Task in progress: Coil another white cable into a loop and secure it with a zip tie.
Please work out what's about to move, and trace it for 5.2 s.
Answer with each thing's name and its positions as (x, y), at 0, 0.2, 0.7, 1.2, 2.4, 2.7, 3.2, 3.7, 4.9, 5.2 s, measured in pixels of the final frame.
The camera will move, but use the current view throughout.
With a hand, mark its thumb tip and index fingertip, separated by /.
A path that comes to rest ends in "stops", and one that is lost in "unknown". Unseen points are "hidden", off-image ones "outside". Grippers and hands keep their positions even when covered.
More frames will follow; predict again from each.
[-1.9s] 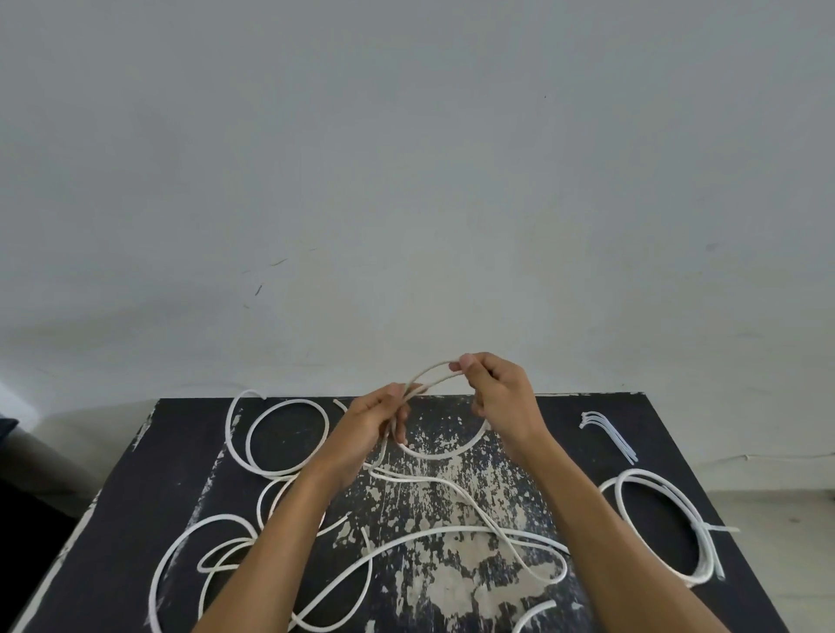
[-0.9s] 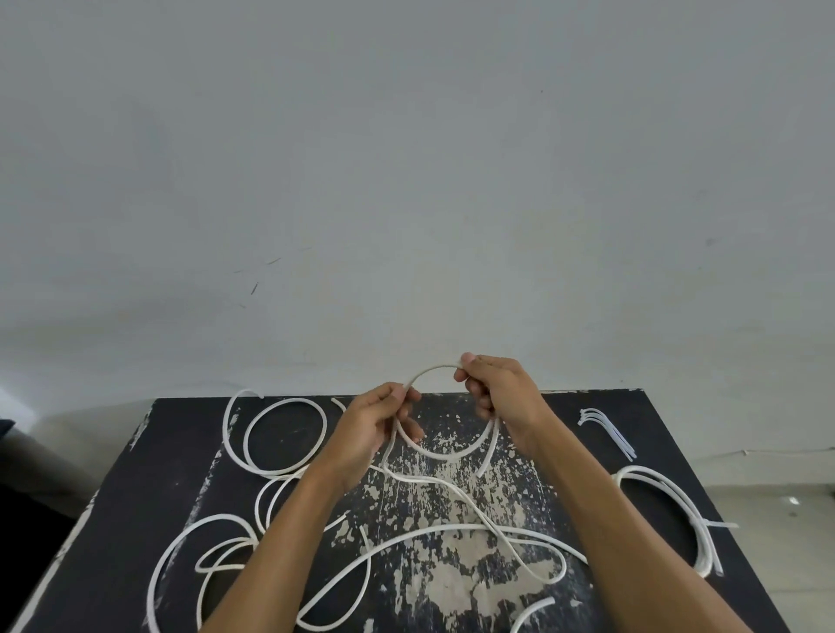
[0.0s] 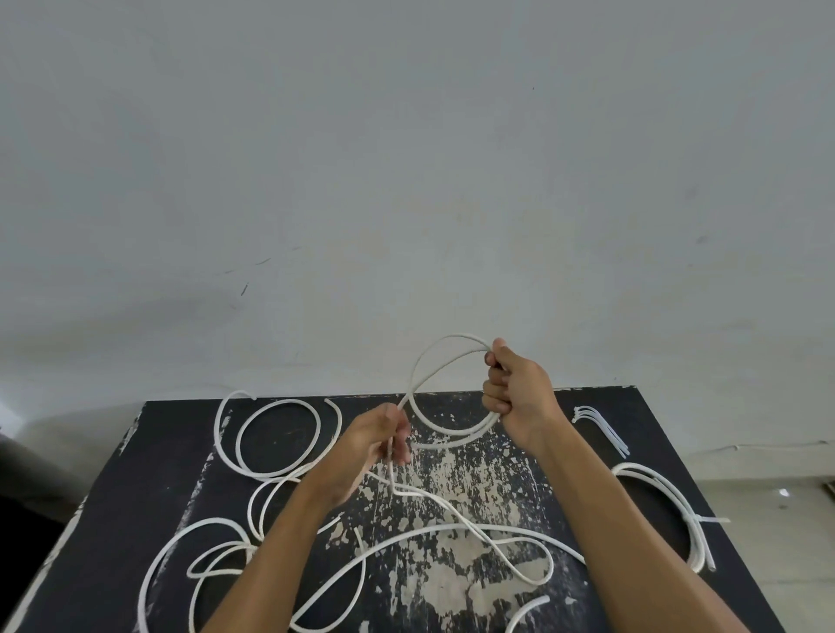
long white cable: (444, 432) (449, 411) (446, 418) (438, 435) (433, 475) (433, 463) (439, 460) (441, 468) (448, 464) (440, 422)
left hand: (406, 408)/(407, 435) (434, 444)/(430, 429) (416, 401)/(426, 400) (405, 387)/(423, 397) (418, 390)/(437, 385) (424, 388)/(441, 398) (411, 381)/(439, 375) (425, 384)/(435, 367) (439, 401)/(445, 395) (411, 377)/(422, 359)
right hand: (497, 342)/(493, 365) (505, 344)/(498, 359) (501, 349)/(495, 369) (476, 365)/(460, 386) (457, 390)/(437, 397) (456, 384)/(456, 399) (457, 385)/(450, 402) (436, 378)/(436, 377) (467, 372)/(452, 387) (480, 365)/(457, 371)

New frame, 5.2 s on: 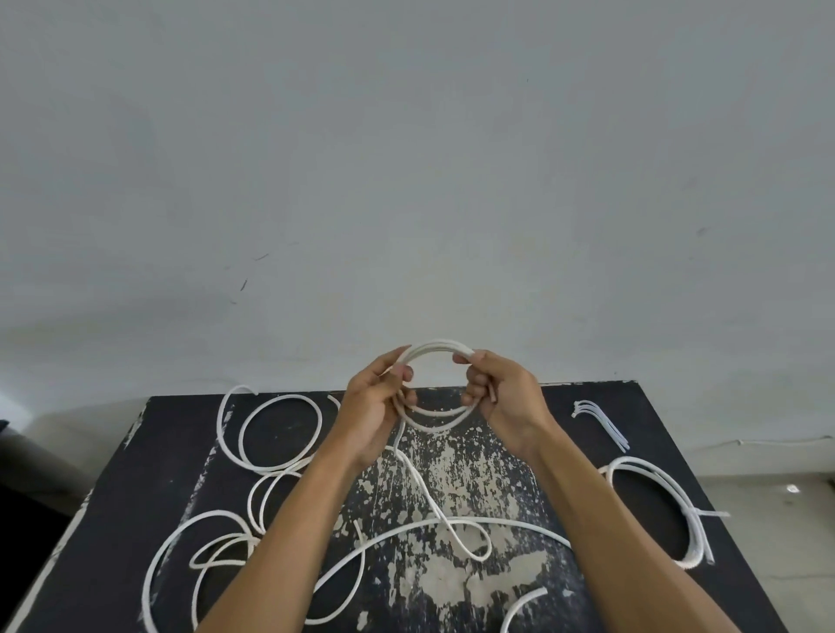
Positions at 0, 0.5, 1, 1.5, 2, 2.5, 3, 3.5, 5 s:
long white cable: (434, 415) (434, 447) (435, 413) (440, 445) (449, 441) (441, 423) (419, 416) (401, 401) (417, 386)
left hand: (406, 371)/(417, 353) (422, 370)/(442, 354) (408, 379)/(422, 364) (419, 376)/(437, 353) (435, 415)/(430, 449) (414, 356)/(425, 372) (389, 338)/(398, 353) (366, 322)/(374, 336) (396, 304)/(405, 319)
right hand: (475, 359)/(452, 364) (447, 348)/(438, 380) (478, 348)/(480, 363) (439, 358)/(440, 383) (469, 351)/(483, 371) (476, 346)/(474, 368) (430, 426)/(403, 401) (412, 423)/(404, 413) (434, 410)/(413, 429)

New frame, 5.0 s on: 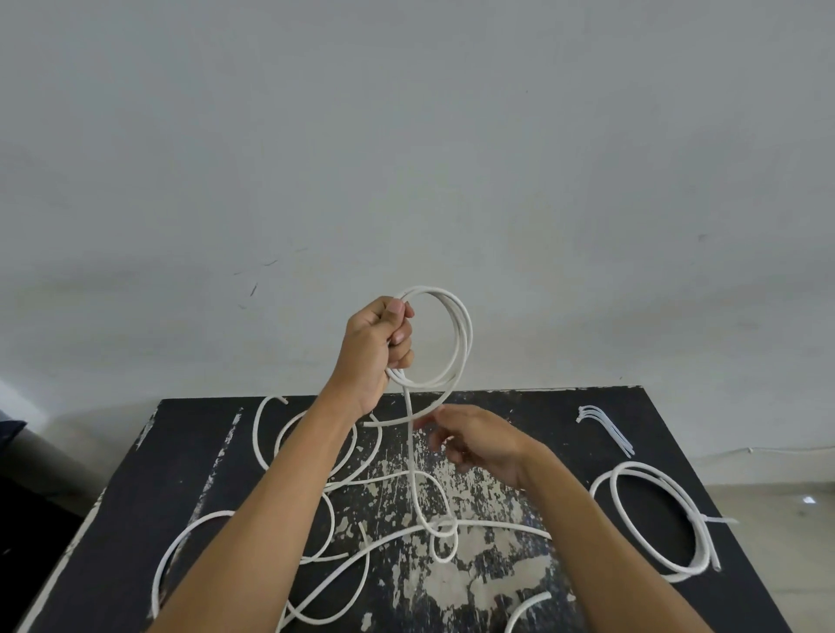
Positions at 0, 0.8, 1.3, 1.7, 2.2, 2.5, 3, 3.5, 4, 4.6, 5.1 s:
long white cable: (420, 386) (413, 401) (422, 438) (422, 447) (438, 405) (442, 407) (449, 436) (450, 436) (450, 454) (436, 408) (443, 441)
left hand: (400, 307)/(409, 322) (390, 321)/(398, 339) (412, 353)/(417, 371) (424, 363)/(434, 380) (407, 366)/(410, 422) (422, 358)/(429, 350) (426, 384)/(452, 359) (425, 381)/(443, 372) (430, 397)/(453, 377) (407, 324)/(429, 335) (442, 346)/(429, 363)
right hand: (437, 411)/(417, 430) (434, 435)/(424, 435) (447, 340)/(433, 377) (437, 347)/(445, 376) (485, 332)/(482, 353) (487, 342)/(484, 360) (468, 336)/(446, 377) (465, 361)/(450, 381) (446, 360)/(444, 393) (474, 340)/(452, 360) (447, 336)/(459, 376)

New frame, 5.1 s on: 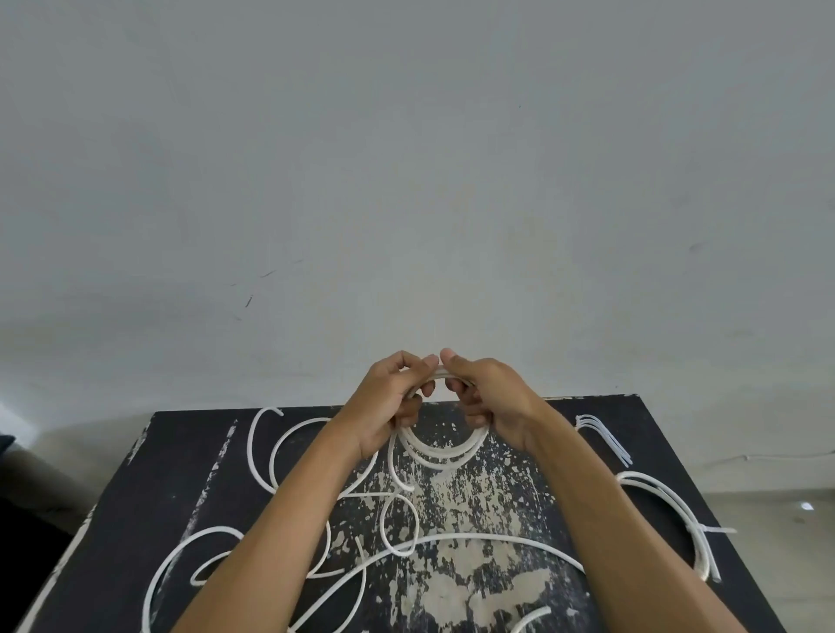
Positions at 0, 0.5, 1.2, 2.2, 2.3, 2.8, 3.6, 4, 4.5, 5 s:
long white cable: (440, 454) (440, 448) (448, 426) (434, 422) (430, 423) (439, 448) (438, 455) (420, 442) (427, 455) (443, 403)
left hand: (438, 358)/(425, 376) (404, 386)/(414, 380) (408, 390)/(420, 399) (410, 379)/(423, 369) (402, 382)/(418, 372) (418, 384)/(430, 369) (422, 386)/(435, 369) (397, 367)/(417, 362) (422, 364)/(441, 367) (422, 408)/(429, 417)
right hand: (443, 348)/(455, 389) (470, 372)/(457, 398) (490, 340)/(498, 374) (473, 368)/(456, 390) (469, 367)/(444, 383) (451, 362)/(458, 392) (462, 367)/(461, 373) (462, 369)/(456, 373) (434, 367)/(439, 404) (482, 328)/(481, 354)

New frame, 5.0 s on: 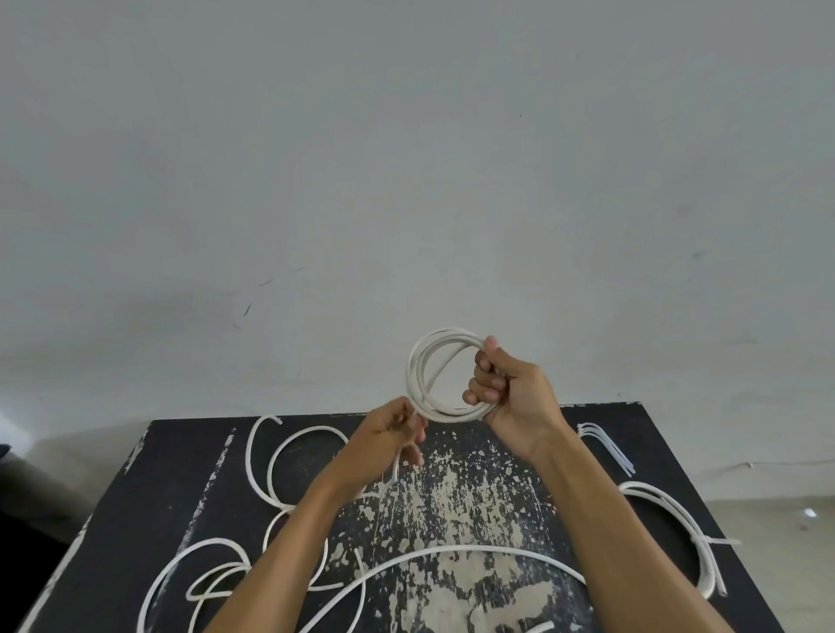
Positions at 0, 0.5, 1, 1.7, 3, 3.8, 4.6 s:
long white cable: (444, 415) (429, 424) (435, 460) (435, 397) (431, 426) (432, 399) (425, 445)
left hand: (422, 420)/(429, 428) (400, 373)/(415, 376) (422, 379)/(428, 372) (410, 416)/(432, 403) (424, 390)/(424, 388) (429, 351)/(422, 335) (420, 361)/(422, 349)
right hand: (483, 339)/(482, 366) (467, 373)/(451, 391) (439, 353)/(434, 394) (483, 320)/(460, 344) (456, 367)/(448, 345) (463, 344)/(458, 341) (435, 373)/(419, 371)

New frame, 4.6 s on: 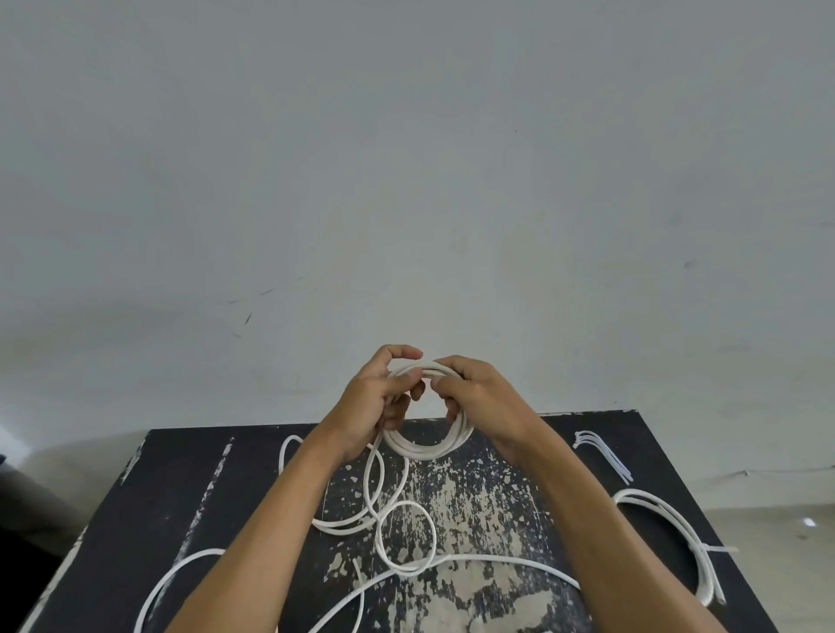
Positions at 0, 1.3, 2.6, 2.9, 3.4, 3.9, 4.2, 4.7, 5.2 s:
long white cable: (424, 452) (435, 425) (425, 433) (421, 424) (421, 462) (426, 420) (432, 435) (426, 418) (418, 423)
left hand: (419, 369)/(422, 357) (410, 365)/(408, 364) (422, 373)/(421, 353) (408, 355)/(416, 339) (422, 370)/(421, 361) (407, 372)/(409, 344) (411, 383)/(430, 334) (405, 365)/(423, 348) (402, 365)/(421, 350)
right hand: (434, 380)/(418, 378) (466, 344)/(442, 366) (455, 397)/(442, 386) (440, 389)/(438, 381) (430, 365)/(427, 402) (466, 363)/(440, 381) (445, 361)/(438, 398) (466, 350)/(436, 374) (410, 432)/(395, 448)

